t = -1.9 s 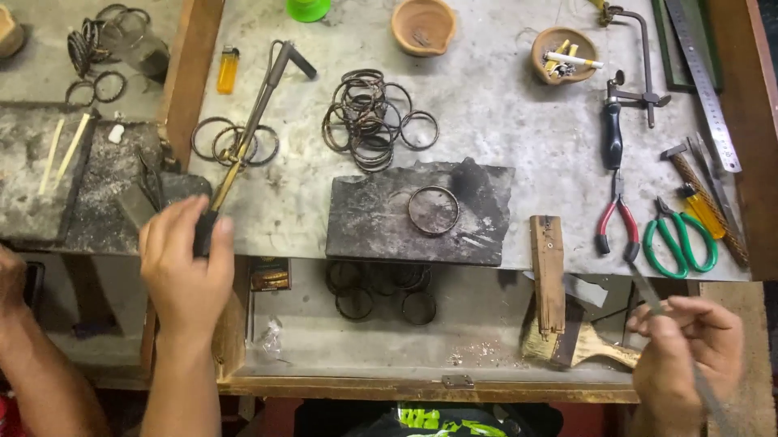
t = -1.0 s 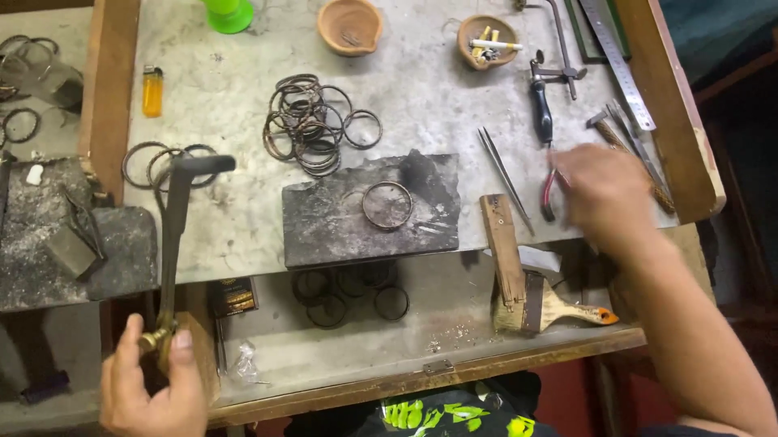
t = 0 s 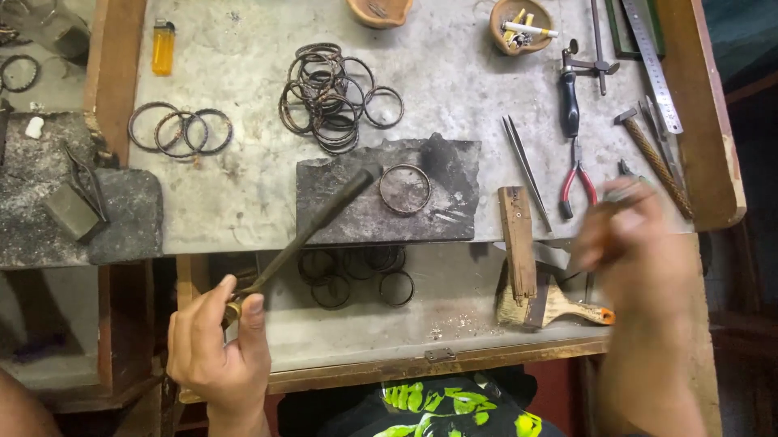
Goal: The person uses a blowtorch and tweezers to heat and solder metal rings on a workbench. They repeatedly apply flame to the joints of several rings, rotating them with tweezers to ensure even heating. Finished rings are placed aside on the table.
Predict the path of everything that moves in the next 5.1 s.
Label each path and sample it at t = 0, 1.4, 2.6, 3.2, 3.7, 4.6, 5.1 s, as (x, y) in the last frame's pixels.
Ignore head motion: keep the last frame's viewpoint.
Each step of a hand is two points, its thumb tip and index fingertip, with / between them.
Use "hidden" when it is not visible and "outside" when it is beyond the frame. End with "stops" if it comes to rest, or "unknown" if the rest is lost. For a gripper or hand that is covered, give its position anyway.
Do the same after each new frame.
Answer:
blowtorch with brass valve: (289, 250) (252, 222) (237, 220) (268, 233) (259, 225) (261, 226) (265, 241)
long metal tweezers: (528, 172) (528, 172) (631, 154) (592, 180) (530, 159) (524, 167) (524, 167)
yellow lighter: (617, 206) (637, 191) (607, 182) hidden hidden (626, 164) (395, 270)
left hand: (254, 301)/(227, 281) (210, 291)/(191, 273) (213, 275)/(199, 266) (228, 276)/(216, 268) (225, 276)/(216, 269) (220, 278)/(210, 268) (218, 284)/(209, 272)
right hand: (623, 202)/(606, 198) (621, 190)/(638, 179) (634, 169)/(618, 157) (555, 177)/(558, 165) (539, 179)/(525, 158) (613, 172)/(616, 161) (396, 245)/(379, 250)

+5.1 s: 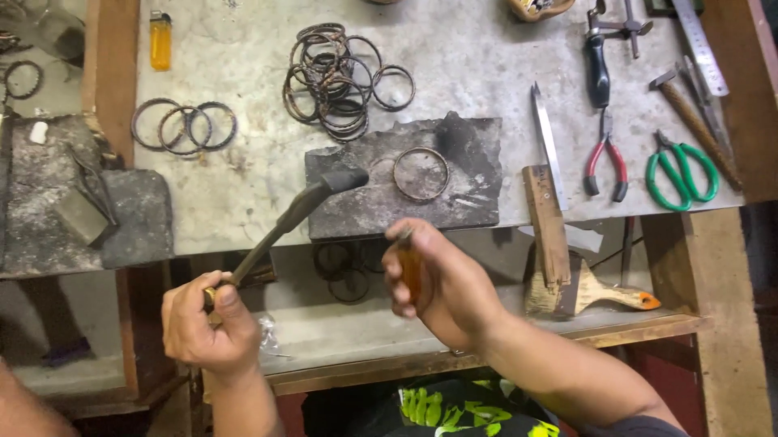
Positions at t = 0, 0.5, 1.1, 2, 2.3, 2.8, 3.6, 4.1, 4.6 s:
blowtorch with brass valve: (270, 240) (279, 247) (276, 246) (274, 234) (275, 237) (283, 240) (295, 247) stops
long metal tweezers: (550, 144) (550, 144) (550, 144) (550, 144) (602, 136) (544, 211) (503, 199) stops
yellow lighter: (410, 265) (370, 245) (373, 238) (648, 159) stops
right hand: (409, 237)/(391, 244) (379, 219)/(367, 247) (385, 211)/(366, 230) (549, 140)/(568, 119) (596, 131)/(583, 116) (515, 214)/(509, 197) (478, 213)/(480, 199) stops

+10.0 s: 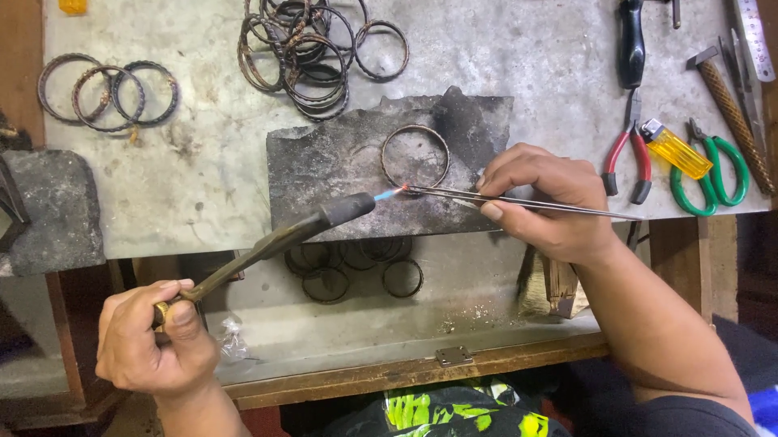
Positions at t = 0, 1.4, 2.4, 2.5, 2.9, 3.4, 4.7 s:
blowtorch with brass valve: (249, 256) (262, 255) (138, 220) (138, 222) (145, 235) (214, 234) (289, 208)
long metal tweezers: (524, 203) (520, 202) (565, 182) (570, 172) (548, 175) (515, 270) (528, 205)
metal ring: (415, 158) (415, 158) (415, 158) (415, 158) (421, 137) (413, 193) (413, 193)
left hand: (175, 304)/(172, 289) (190, 298)/(185, 284) (125, 305)/(121, 288) (116, 308)/(113, 289) (119, 314)/(116, 294) (149, 302)/(150, 285) (231, 255)/(217, 247)
right hand: (484, 204)/(486, 195) (483, 204)/(486, 195) (509, 185)/(515, 169) (516, 166)/(523, 150) (497, 154)/(504, 145) (472, 267)/(477, 253) (485, 195)/(495, 187)

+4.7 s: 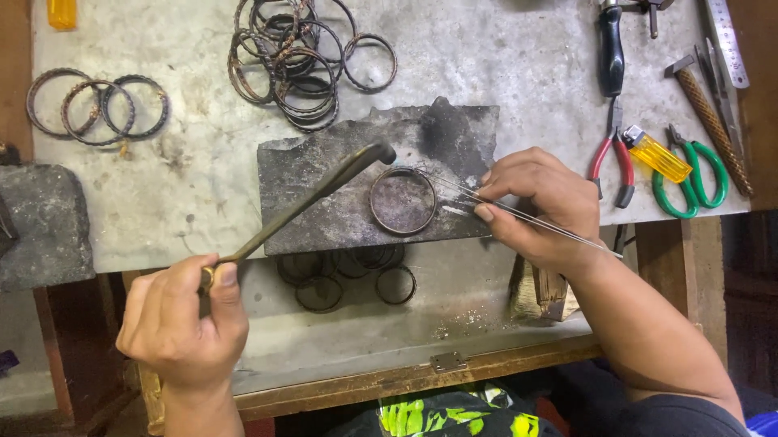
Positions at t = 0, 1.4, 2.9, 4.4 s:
blowtorch with brass valve: (282, 220) (269, 237) (274, 237) (277, 235)
left hand: (225, 268)/(211, 259) (189, 290)/(186, 274) (198, 287)/(191, 274) (201, 287)/(192, 272)

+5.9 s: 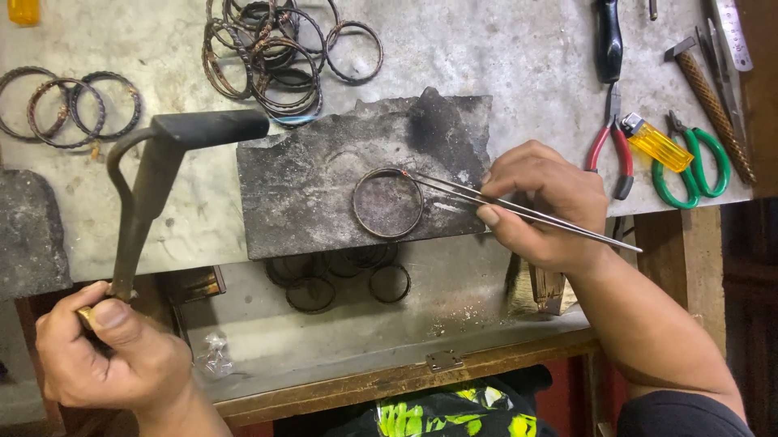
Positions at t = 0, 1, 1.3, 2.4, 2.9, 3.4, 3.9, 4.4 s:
blowtorch with brass valve: (134, 228) (131, 222) (132, 230) (257, 231) stops
long metal tweezers: (526, 211) outside (519, 12) (502, 203) stops
metal ring: (388, 203) (412, 283) stops
metal ring: (353, 52) (353, 52) (365, 65) (379, 200) stops
left hand: (101, 309)/(102, 288) (78, 313)/(88, 289) (80, 317)/(90, 292) (177, 294)/(167, 277) (169, 295)/(165, 279) stops
right hand: (477, 205)/(484, 196) (418, 14)/(432, 2) (447, 31)/(452, 32) (463, 202)/(471, 190) (461, 202)/(467, 191) (460, 201)/(468, 189) (456, 198)/(463, 187) (456, 201)/(462, 186)

